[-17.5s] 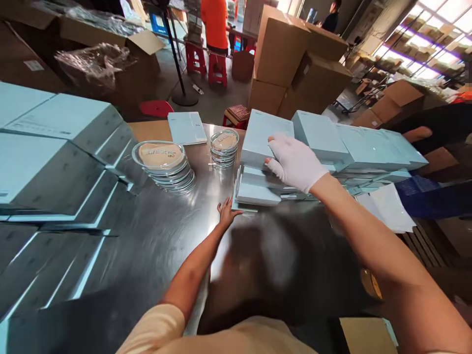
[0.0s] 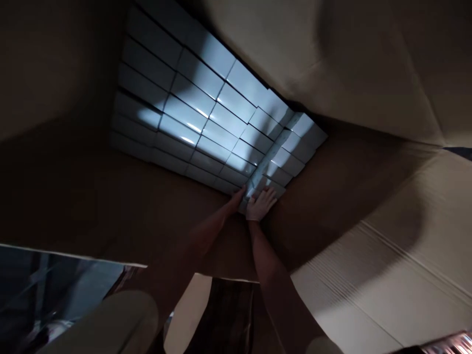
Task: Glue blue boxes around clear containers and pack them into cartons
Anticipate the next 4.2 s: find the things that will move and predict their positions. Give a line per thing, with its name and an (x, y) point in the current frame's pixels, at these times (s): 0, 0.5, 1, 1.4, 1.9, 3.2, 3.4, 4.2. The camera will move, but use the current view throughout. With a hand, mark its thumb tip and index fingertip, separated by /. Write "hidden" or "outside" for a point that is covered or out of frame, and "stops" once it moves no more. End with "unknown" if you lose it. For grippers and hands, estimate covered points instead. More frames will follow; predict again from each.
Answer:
right hand: (254, 196)/(264, 189) (255, 204)/(264, 198) (254, 193)/(260, 189) (298, 148)/(310, 139) (291, 133)/(300, 124) (264, 178)/(270, 171) (267, 151)/(277, 143) (291, 125)/(296, 114)

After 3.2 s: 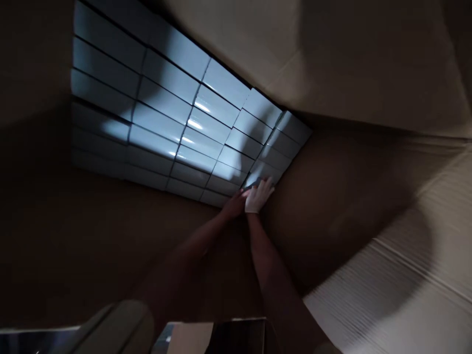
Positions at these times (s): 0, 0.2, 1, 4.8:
left hand: (245, 204)/(252, 197) (246, 212)/(254, 203) (264, 193)/(268, 182) unknown
right hand: (256, 183)/(263, 175) (257, 154)/(267, 144) (280, 124)/(285, 112) unknown

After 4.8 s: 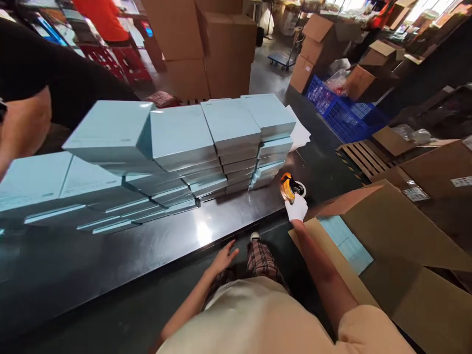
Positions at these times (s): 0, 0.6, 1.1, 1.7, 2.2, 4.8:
stack of light blue boxes: (271, 140) (255, 143) (268, 135) (275, 187) (257, 209) hidden
yellow tape dispenser: (292, 188) (297, 168) (296, 171) (296, 171) (296, 171) hidden
left hand: (239, 248)/(236, 240) (260, 190)/(247, 189) (266, 187)/(253, 185) (233, 220)/(224, 216) (234, 219)/(210, 205) unknown
right hand: (288, 200)/(295, 195) (295, 171)/(294, 170) (272, 121)/(259, 114) (295, 165)/(294, 154) (286, 198)/(287, 193) unknown

